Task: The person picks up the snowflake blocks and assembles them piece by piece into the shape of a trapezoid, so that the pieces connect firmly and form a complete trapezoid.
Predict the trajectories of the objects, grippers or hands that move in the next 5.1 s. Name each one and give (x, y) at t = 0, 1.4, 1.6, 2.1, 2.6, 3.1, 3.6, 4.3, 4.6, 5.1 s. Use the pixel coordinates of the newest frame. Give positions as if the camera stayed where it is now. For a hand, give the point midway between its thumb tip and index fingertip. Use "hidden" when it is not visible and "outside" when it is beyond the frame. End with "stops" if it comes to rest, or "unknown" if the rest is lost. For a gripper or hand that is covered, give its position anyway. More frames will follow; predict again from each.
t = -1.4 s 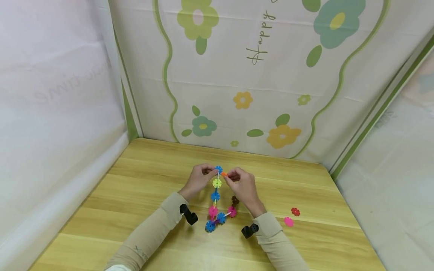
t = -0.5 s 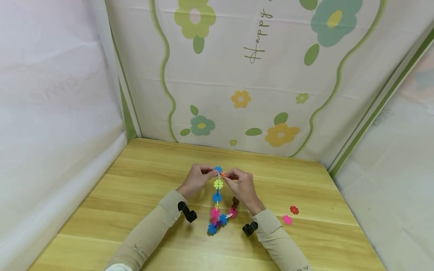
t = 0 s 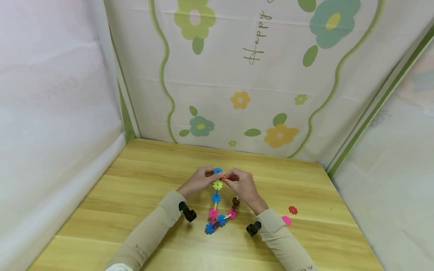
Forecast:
pink snowflake block: (287, 221) (288, 224) (287, 231) (251, 198) (231, 185) (227, 182) (227, 183) (228, 181) (228, 182) (227, 178)
right hand: (223, 181) (287, 228) (284, 229) (252, 198) (231, 184) (228, 182) stops

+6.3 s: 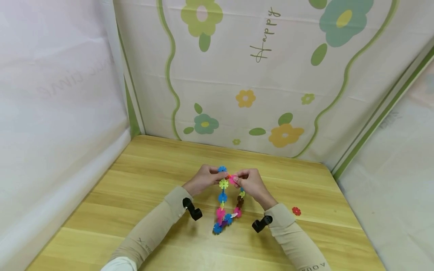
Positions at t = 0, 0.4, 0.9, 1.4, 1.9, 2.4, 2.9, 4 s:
red snowflake block: (296, 211) (296, 211) (297, 210) (297, 210) (295, 210) (290, 211) (258, 190) (233, 185)
left hand: (228, 176) (227, 178) (223, 181) (218, 180) (217, 181) (217, 181) (217, 181) (224, 178)
right hand: (233, 180) (232, 180) (249, 180) (296, 204) (297, 214) (289, 214) (258, 195) (231, 189)

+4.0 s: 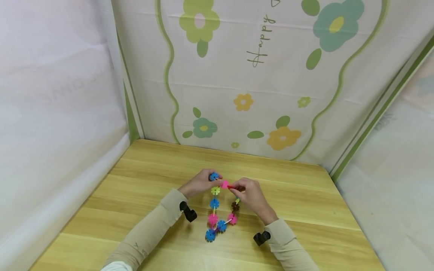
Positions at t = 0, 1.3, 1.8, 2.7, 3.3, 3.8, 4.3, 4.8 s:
multicolored snowflake block assembly: (216, 210) (220, 209) (220, 208) (213, 208) (213, 207) (221, 200) (222, 210) (219, 212)
pink snowflake block: (225, 185) (227, 184) (225, 183) (213, 182) (212, 181) (212, 179) (208, 190) (205, 189)
red snowflake block: (231, 187) (233, 187) (231, 186) (218, 184) (218, 180) (217, 177) (214, 189) (211, 188)
left hand: (223, 181) (224, 182) (222, 181) (212, 183) (210, 181) (211, 181) (216, 192) (212, 192)
right hand: (230, 191) (242, 198) (234, 199) (224, 187) (222, 187) (226, 179) (225, 183) (221, 189)

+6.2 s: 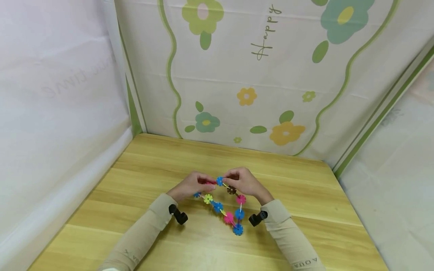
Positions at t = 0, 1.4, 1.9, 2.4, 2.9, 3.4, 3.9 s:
multicolored snowflake block assembly: (220, 207) (223, 206) (224, 206) (228, 202) (236, 195) stops
pink snowflake block: hidden (207, 192) (208, 191) (211, 191) (220, 185) stops
red snowflake block: (212, 182) (211, 185) (211, 186) (214, 185) (224, 180) stops
left hand: (216, 186) (214, 188) (212, 188) (211, 188) (219, 184) (216, 183) (195, 180)
right hand: (221, 182) (240, 183) (246, 209) (250, 200) (257, 192) (258, 190) (277, 184)

